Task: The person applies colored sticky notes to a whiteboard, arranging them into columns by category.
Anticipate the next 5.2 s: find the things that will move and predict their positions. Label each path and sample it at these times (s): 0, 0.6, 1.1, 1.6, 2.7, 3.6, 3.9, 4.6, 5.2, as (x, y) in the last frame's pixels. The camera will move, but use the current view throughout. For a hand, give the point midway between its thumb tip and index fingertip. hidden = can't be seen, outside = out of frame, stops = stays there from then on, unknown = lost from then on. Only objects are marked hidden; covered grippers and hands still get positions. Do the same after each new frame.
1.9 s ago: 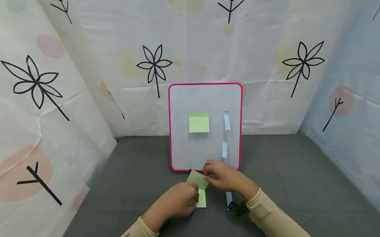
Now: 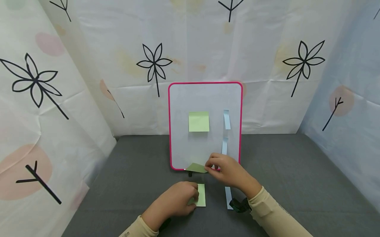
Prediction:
light green square sticky note: (197, 169) (198, 160) (200, 154) (203, 148) (202, 139) stops
right hand: (206, 172) (206, 165) (209, 159) (211, 155) (211, 144) (208, 147) stops

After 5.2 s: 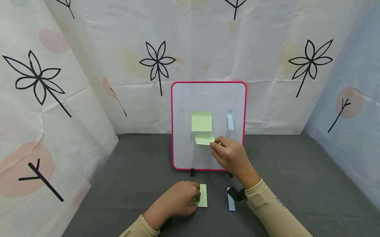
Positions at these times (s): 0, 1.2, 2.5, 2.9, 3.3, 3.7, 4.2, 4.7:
left hand: (195, 205) (195, 205) (202, 153) (200, 153) (201, 157) stops
right hand: (210, 147) (209, 155) (207, 153) (207, 153) (207, 153) (206, 153) (203, 151) (203, 150)

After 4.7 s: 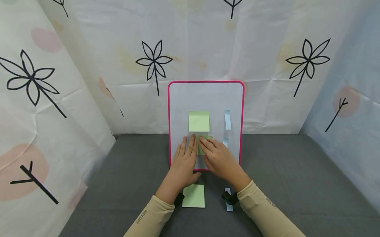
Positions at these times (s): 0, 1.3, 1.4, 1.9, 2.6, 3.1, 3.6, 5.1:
right hand: (201, 150) (199, 150) (199, 150) (201, 150) (205, 151) (207, 150) (210, 149) (201, 154)

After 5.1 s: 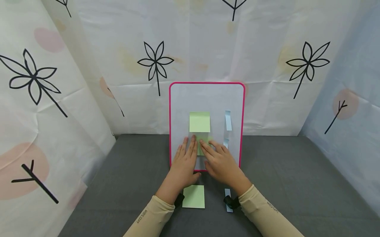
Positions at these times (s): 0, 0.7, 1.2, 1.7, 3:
right hand: (202, 155) (206, 152) (211, 148) (204, 152) (212, 150)

